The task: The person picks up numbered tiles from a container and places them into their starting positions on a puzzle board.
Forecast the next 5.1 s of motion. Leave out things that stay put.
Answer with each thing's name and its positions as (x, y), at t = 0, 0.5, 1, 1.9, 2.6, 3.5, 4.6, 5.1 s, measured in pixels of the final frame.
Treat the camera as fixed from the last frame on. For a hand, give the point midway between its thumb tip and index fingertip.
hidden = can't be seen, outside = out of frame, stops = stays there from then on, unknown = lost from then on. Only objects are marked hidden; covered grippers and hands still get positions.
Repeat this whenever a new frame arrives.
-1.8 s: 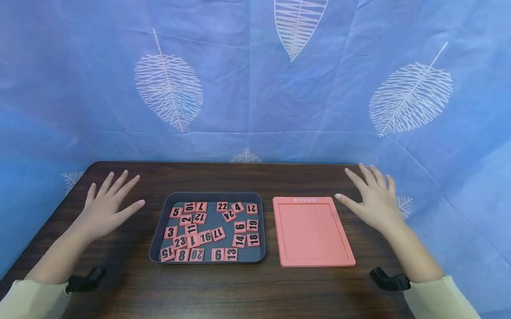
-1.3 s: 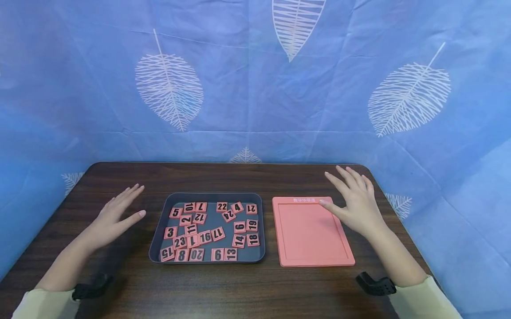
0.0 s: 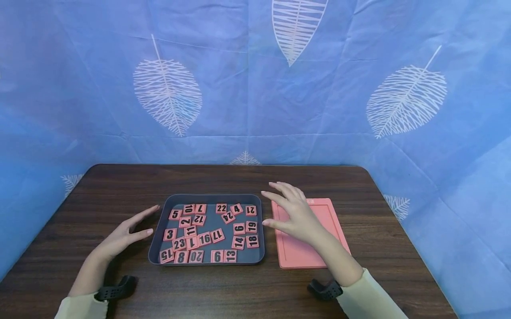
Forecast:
left hand: (162, 218) (164, 221) (167, 225) stops
right hand: (268, 207) (250, 214) (238, 219) (207, 236) (198, 243) stops

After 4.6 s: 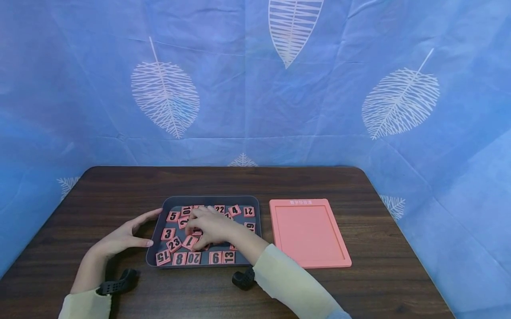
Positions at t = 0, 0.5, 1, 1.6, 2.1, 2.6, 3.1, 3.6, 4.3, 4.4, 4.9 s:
pink number 1 tile: (189, 242) (190, 243) (193, 236) (208, 226) (231, 216) (256, 210) (277, 207) (283, 209) stops
right hand: (194, 244) (197, 244) (200, 237) (216, 230) (240, 221) (263, 214) (282, 210) (289, 211) stops

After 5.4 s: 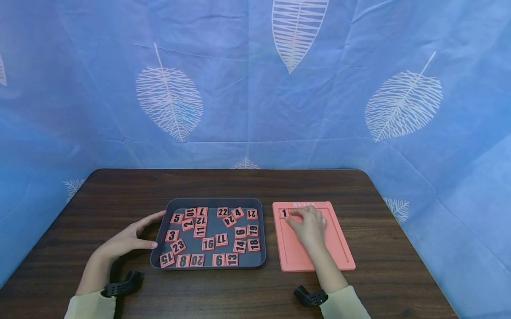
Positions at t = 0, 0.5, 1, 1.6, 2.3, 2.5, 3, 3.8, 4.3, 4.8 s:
right hand: (293, 215) (283, 211) (261, 213) (226, 223) (198, 227) (196, 226) (193, 227) (195, 229) (198, 231) (202, 230)

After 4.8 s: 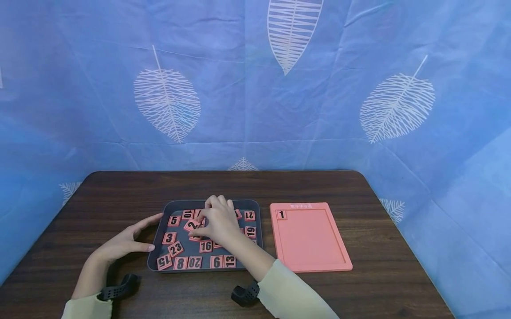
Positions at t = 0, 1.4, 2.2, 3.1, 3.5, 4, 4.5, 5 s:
pink number 2 tile: (192, 226) (247, 215) (282, 209) (292, 214) stops
right hand: (200, 230) (254, 221) (288, 213) (297, 220) (297, 220) (298, 216) (282, 211) (236, 219)

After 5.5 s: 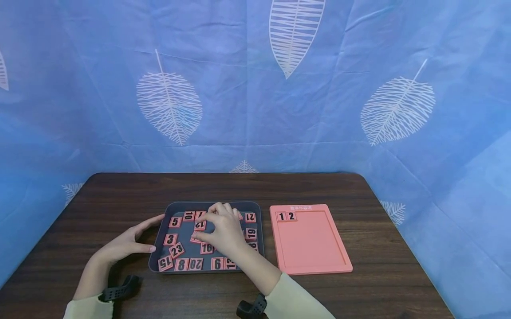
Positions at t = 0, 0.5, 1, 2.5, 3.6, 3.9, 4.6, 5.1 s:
pink number 3 tile: (170, 239) (170, 239) (171, 239) (180, 239) (249, 225) (267, 223) (300, 216) (302, 215)
right hand: (199, 229) (179, 232) (177, 238) (188, 242) (258, 227) (276, 224) (308, 218) (310, 216)

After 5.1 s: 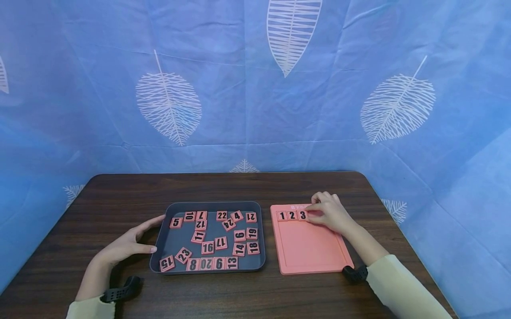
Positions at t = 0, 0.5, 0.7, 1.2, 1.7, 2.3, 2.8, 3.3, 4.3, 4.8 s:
pink number 4 tile: (236, 216) (236, 216) (236, 216) (236, 216) (236, 216) (236, 217) (236, 219) (237, 215) (261, 218) (282, 217)
right hand: (311, 215) (311, 215) (307, 213) (275, 212) (248, 214) (242, 216) (243, 219) (243, 217) (268, 220) (289, 219)

